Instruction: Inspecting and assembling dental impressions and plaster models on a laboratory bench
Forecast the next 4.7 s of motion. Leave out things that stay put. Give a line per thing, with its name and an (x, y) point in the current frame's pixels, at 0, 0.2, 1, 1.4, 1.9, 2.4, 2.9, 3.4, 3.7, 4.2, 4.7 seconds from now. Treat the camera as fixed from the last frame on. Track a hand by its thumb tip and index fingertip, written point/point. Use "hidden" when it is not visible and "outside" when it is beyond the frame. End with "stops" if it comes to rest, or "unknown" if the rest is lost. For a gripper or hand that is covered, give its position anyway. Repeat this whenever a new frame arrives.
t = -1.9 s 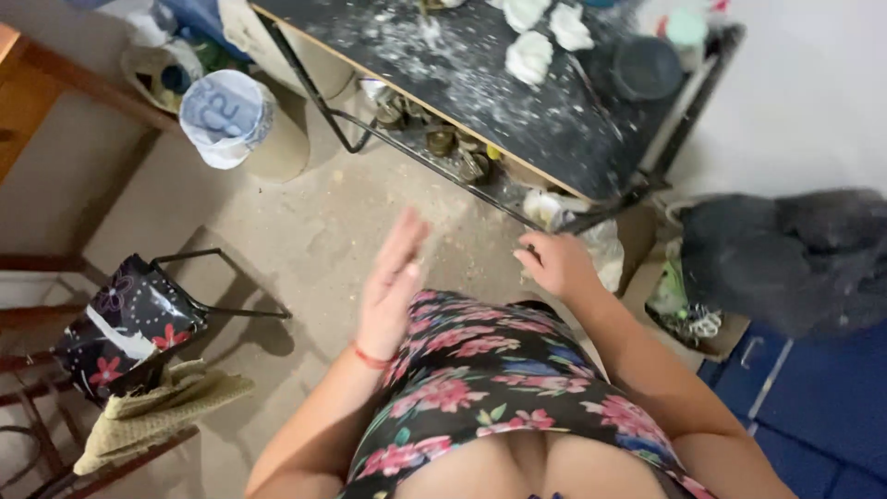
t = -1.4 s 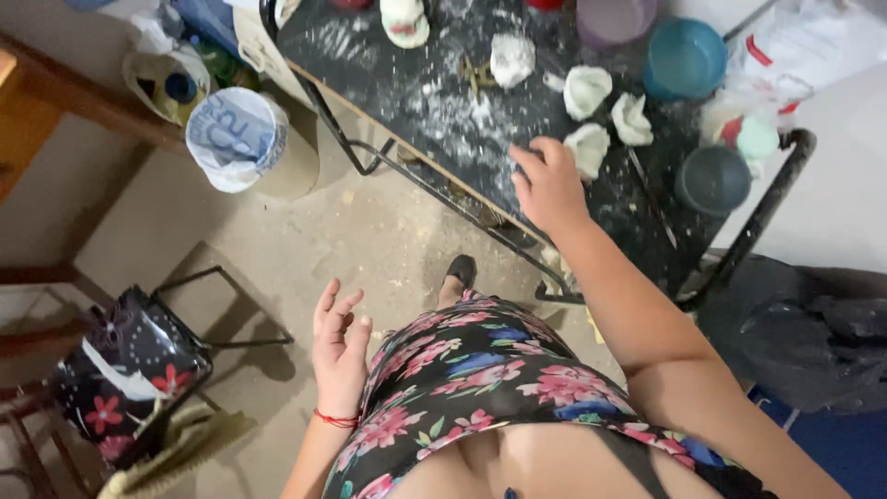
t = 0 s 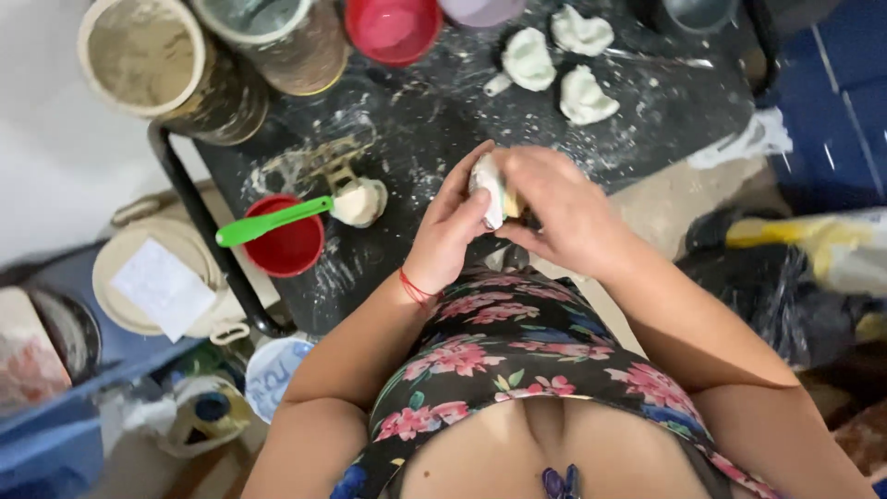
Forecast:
white dental impression in metal tray: (485, 189) (530, 194) (721, 239) (731, 229) (737, 238) (737, 243) (714, 245) (707, 246) (702, 247) (722, 240) (723, 251)
green and yellow dental model on brass articulator: (511, 202) (560, 208) (750, 271) (755, 259) (753, 270) (748, 274) (720, 274) (716, 275) (712, 274) (733, 269) (743, 280)
left hand: (485, 192)/(486, 148) (517, 203)/(540, 156) (722, 302)/(745, 203) (727, 289)/(750, 205) (719, 266)/(739, 218) (731, 249)/(743, 223) (735, 221)/(700, 245) (714, 215)/(674, 250) (709, 215)/(666, 252) (709, 229)/(713, 245) (701, 232)/(714, 240)
right hand: (488, 228)/(500, 161) (547, 258)/(599, 175) (722, 273)/(746, 280) (732, 259)/(751, 265) (747, 252)/(755, 258) (755, 250)/(758, 261) (740, 248)/(741, 258) (743, 248)/(744, 261) (739, 247)/(740, 262) (748, 250)/(752, 259) (754, 260)/(756, 267)

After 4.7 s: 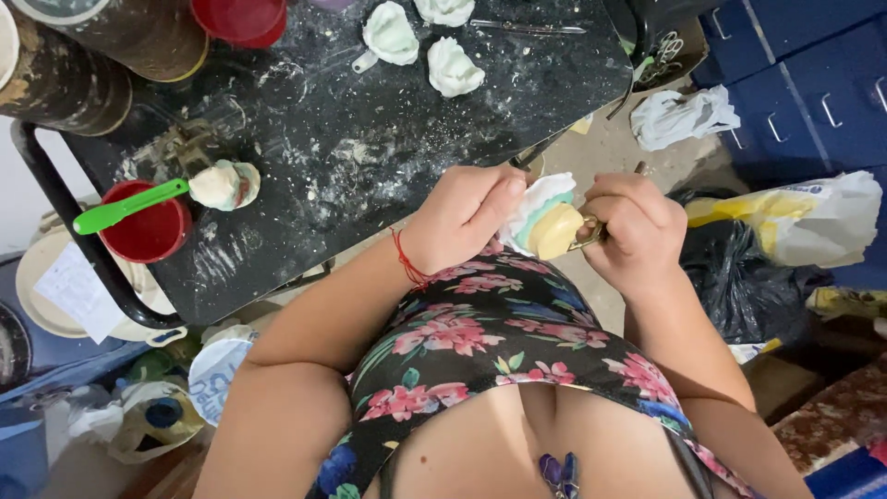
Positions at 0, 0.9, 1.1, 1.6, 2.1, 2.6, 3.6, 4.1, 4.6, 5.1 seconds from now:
white dental impression in metal tray: (535, 201) (537, 190) (537, 192) (537, 201) (529, 206) (520, 214) (504, 163) (503, 196) (495, 230) (482, 239)
green and yellow dental model on brass articulator: (557, 230) (541, 226) (540, 228) (544, 236) (538, 240) (533, 240) (571, 194) (704, 161) (694, 183) (681, 184)
left hand: (512, 183)/(536, 192) (509, 221)/(541, 173) (504, 222)/(542, 174) (522, 223)/(551, 184) (511, 217)/(535, 190) (506, 190)/(535, 190) (518, 217)/(524, 116) (493, 270)/(517, 143) (474, 305)/(529, 176) (468, 308)/(528, 185)
right hand: (577, 210)/(585, 219) (576, 200)/(576, 211) (575, 206)/(575, 217) (575, 221)/(579, 220) (572, 224)/(569, 220) (566, 222)/(567, 227) (569, 199)/(593, 184) (668, 172)/(644, 154) (651, 197)/(605, 160) (639, 199)/(595, 165)

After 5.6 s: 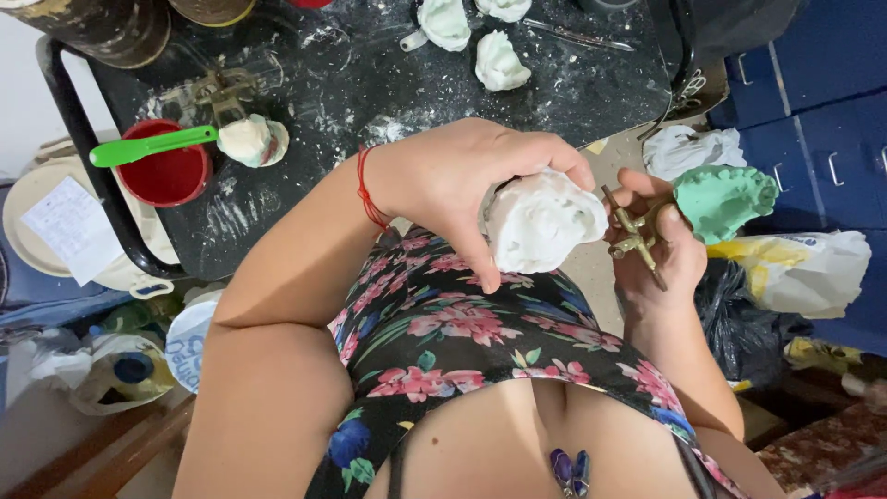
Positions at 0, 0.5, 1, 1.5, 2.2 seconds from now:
white dental impression in metal tray: (543, 222) (466, 154) (443, 70) (501, 67) (501, 67)
green and yellow dental model on brass articulator: (711, 205) (687, 214) (663, 230) (725, 241) (715, 305)
left hand: (499, 298)/(583, 185) (468, 211)/(469, 133) (455, 107)/(408, 57) (525, 103)/(496, 57) (676, 222)/(642, 224)
right hand: (667, 217)/(627, 178) (638, 219)/(634, 171) (630, 245)/(617, 234) (690, 247)/(664, 254) (681, 308)/(668, 287)

